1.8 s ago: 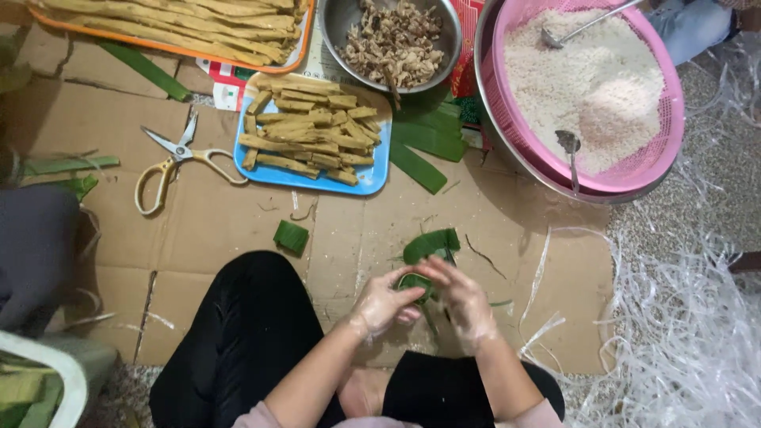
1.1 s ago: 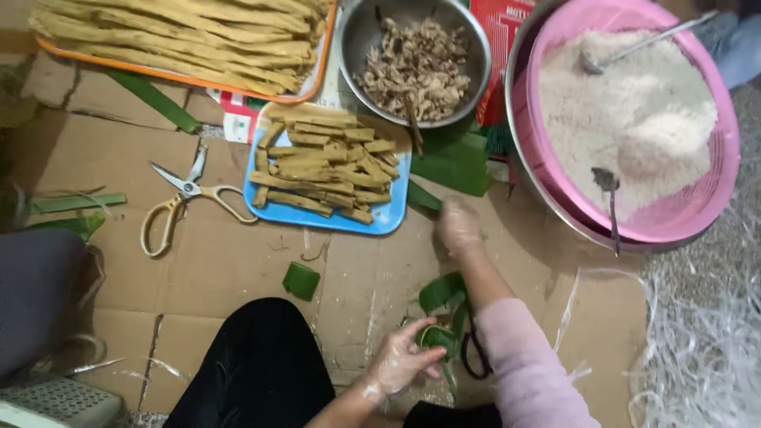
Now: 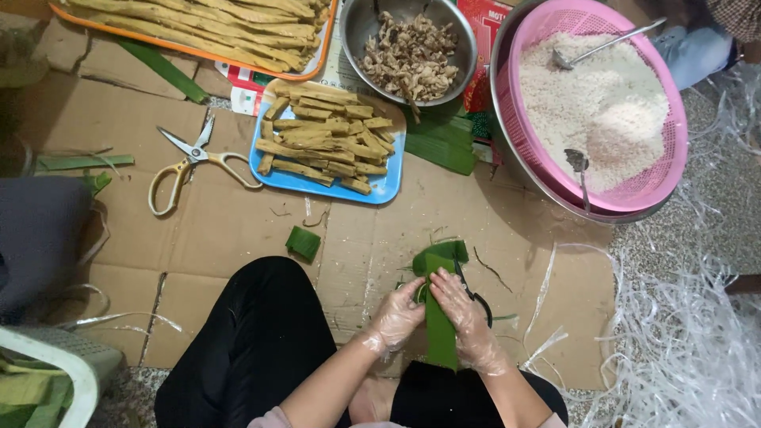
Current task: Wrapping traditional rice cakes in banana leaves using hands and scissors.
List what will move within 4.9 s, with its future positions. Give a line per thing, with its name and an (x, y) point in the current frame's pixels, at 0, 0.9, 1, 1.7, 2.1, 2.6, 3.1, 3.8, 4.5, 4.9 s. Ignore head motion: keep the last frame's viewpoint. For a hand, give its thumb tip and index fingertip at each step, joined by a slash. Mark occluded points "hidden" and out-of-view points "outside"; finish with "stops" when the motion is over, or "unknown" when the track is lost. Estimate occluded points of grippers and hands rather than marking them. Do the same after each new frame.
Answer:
leaf-wrapped rice cake: (424, 295) (423, 291) (422, 292) (432, 297) (423, 301) (422, 302) (422, 299) (423, 309) (424, 313) (428, 302)
banana leaf strip: (441, 314) (428, 315) (424, 313) (434, 289) (431, 300) (430, 307) hidden hidden hidden hidden
wide banana leaf strip: hidden hidden hidden hidden hidden hidden hidden hidden (433, 188) (476, 266)
narrow banana leaf strip: (440, 152) (440, 152) (440, 152) (440, 152) (440, 152) (440, 152) (440, 152) (440, 152) (432, 188) (448, 202)
left hand: (424, 309)/(425, 280) (432, 303)/(420, 274) (432, 312)/(419, 269) (426, 319)/(420, 259) (422, 324)/(424, 277) (422, 328)/(420, 280) (429, 329)/(424, 282) (426, 330)/(410, 283) (425, 327)/(428, 294) (425, 322)/(426, 285)
right hand: (429, 321)/(426, 288) (443, 316)/(425, 285) (447, 322)/(421, 283) (455, 313)/(434, 270) (434, 302)/(427, 269) (432, 326)/(435, 320) (453, 314)/(455, 319) (448, 203)/(450, 198) (456, 209)/(458, 211) (492, 269)/(499, 250)

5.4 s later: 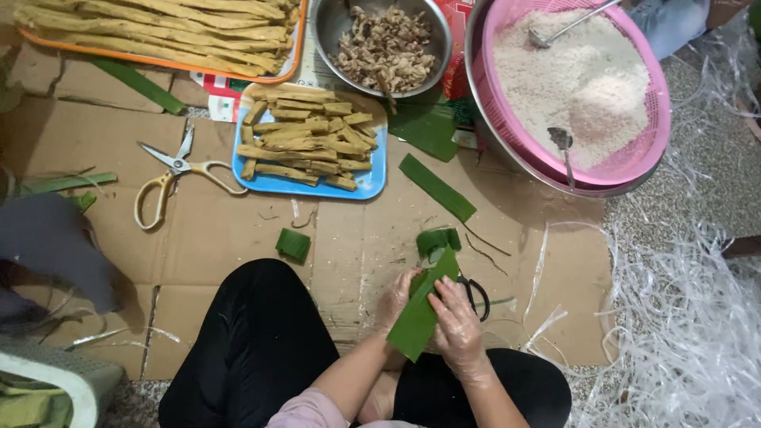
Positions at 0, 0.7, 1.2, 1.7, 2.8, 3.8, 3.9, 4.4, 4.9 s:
wide banana leaf strip: (423, 306) (416, 311) (415, 310) (418, 303) (425, 290) (418, 280) stops
left hand: (414, 293)/(419, 271) (414, 289)/(419, 271) (412, 291)/(418, 271) (423, 297)/(418, 272) (405, 317)/(410, 262) (428, 302)/(419, 264) stops
right hand: (438, 314)/(428, 296) (424, 293)/(424, 276) (422, 291)/(421, 272) (414, 305)/(424, 269) (397, 300)/(416, 273) (441, 285)/(438, 291) (439, 285)/(435, 291) (437, 292)/(439, 295) (409, 310)/(434, 246)

